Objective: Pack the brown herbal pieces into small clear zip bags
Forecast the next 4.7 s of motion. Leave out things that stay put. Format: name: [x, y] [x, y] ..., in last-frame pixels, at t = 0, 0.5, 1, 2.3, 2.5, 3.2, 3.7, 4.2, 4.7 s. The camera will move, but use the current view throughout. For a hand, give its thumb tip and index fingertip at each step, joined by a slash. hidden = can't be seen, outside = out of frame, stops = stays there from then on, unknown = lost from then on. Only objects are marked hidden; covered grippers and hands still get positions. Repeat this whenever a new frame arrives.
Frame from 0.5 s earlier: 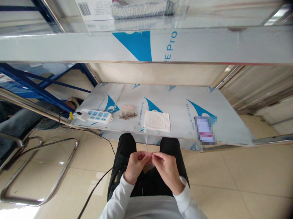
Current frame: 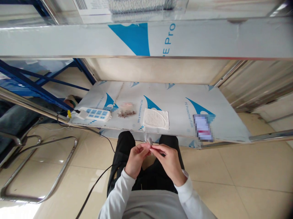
small clear zip bag: [149, 145] [153, 147] [148, 135] [159, 112] [157, 112] [167, 122] [179, 119] [176, 115] [158, 106]
left hand: [151, 147]/[151, 146] [152, 146]/[150, 147] [152, 146]/[146, 130] [159, 116]/[159, 117] [158, 116]/[159, 115] [168, 124]/[167, 114] [128, 113]/[124, 111] [124, 113]/[123, 112] [116, 110]/[116, 109]
right hand: [151, 150]/[149, 148] [158, 144]/[157, 143] [154, 139]/[152, 133] [166, 153]/[164, 150] [166, 153]/[164, 150] [167, 124]/[168, 122] [178, 115]/[181, 117] [178, 116]/[179, 115] [161, 108]/[162, 106]

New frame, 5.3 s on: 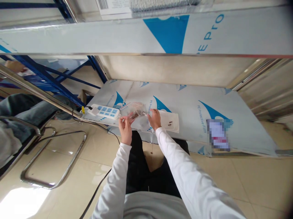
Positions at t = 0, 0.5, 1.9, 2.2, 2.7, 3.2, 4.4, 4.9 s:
small clear zip bag: [132, 116] [161, 133] [164, 151] [167, 148] [167, 120] [171, 116] [191, 132] [173, 137]
left hand: [128, 117]/[127, 119] [157, 134]/[157, 135] [162, 153]/[162, 159] [171, 157]/[166, 144] [167, 125]/[168, 119] [169, 118]/[169, 118] [139, 132]/[141, 131] [164, 135]/[163, 134]
right hand: [147, 112]/[147, 110] [165, 138]/[157, 132] [171, 154]/[166, 150] [172, 151]/[169, 146] [186, 136]/[182, 133] [187, 153]/[182, 149] [196, 128]/[196, 128] [178, 133]/[175, 131]

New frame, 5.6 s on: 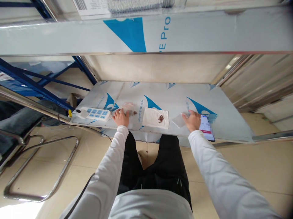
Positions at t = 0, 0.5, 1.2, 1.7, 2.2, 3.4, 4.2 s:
small clear zip bag: hidden hidden [120, 109] [152, 134] [150, 150] [152, 154] [154, 147]
left hand: [128, 112]/[123, 110] [128, 112]/[126, 110] [122, 109]/[123, 108] [145, 133]/[146, 133] [154, 148]/[152, 154] [155, 153]/[155, 157] [162, 157]/[155, 131]
right hand: [183, 115]/[187, 111] [176, 122]/[177, 117] [166, 128]/[166, 122] [158, 131]/[155, 128] [152, 159]/[152, 150] [157, 151]/[154, 154] [156, 147]/[156, 140]

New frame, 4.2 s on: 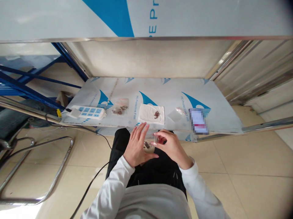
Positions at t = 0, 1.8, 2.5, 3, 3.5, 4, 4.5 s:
small clear zip bag: [150, 144] hidden [159, 133] [165, 138] [180, 114] [178, 114] [177, 113]
right hand: [152, 143]/[152, 136] [166, 143]/[163, 142] [163, 128]/[161, 127] [168, 129]/[166, 129] [180, 112]/[180, 114] [181, 114]/[185, 109] [167, 127]/[169, 122]

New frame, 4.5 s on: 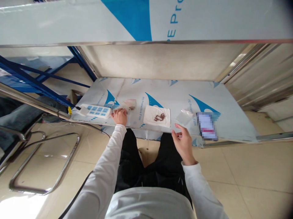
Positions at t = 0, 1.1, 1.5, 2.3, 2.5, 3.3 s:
small clear zip bag: [122, 109] [137, 117] [149, 129] [155, 159] [152, 153] [156, 157]
left hand: [125, 111]/[125, 110] [131, 121]/[128, 120] [146, 135]/[146, 135] [156, 154]/[156, 159] [156, 154]/[154, 157] [157, 154]/[156, 161]
right hand: [173, 130]/[175, 125] [154, 127]/[150, 124] [159, 136]/[153, 130] [155, 157]/[154, 164] [155, 155]/[153, 160] [157, 156]/[158, 161]

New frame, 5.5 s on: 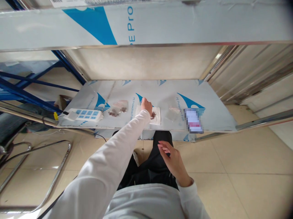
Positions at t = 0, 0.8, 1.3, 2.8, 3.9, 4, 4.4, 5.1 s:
small clear zip bag: hidden [153, 140] [151, 137] [173, 111] [171, 111] stops
small clear zip bag: hidden hidden hidden [113, 112] [142, 129] [144, 133] [143, 148] [145, 147]
right hand: [161, 147]/[159, 143] [157, 134]/[158, 132] [156, 129]/[157, 129] [175, 110]/[178, 105] [148, 138]/[142, 135] [147, 145]/[140, 141] [144, 155]/[144, 156] [150, 150]/[147, 149]

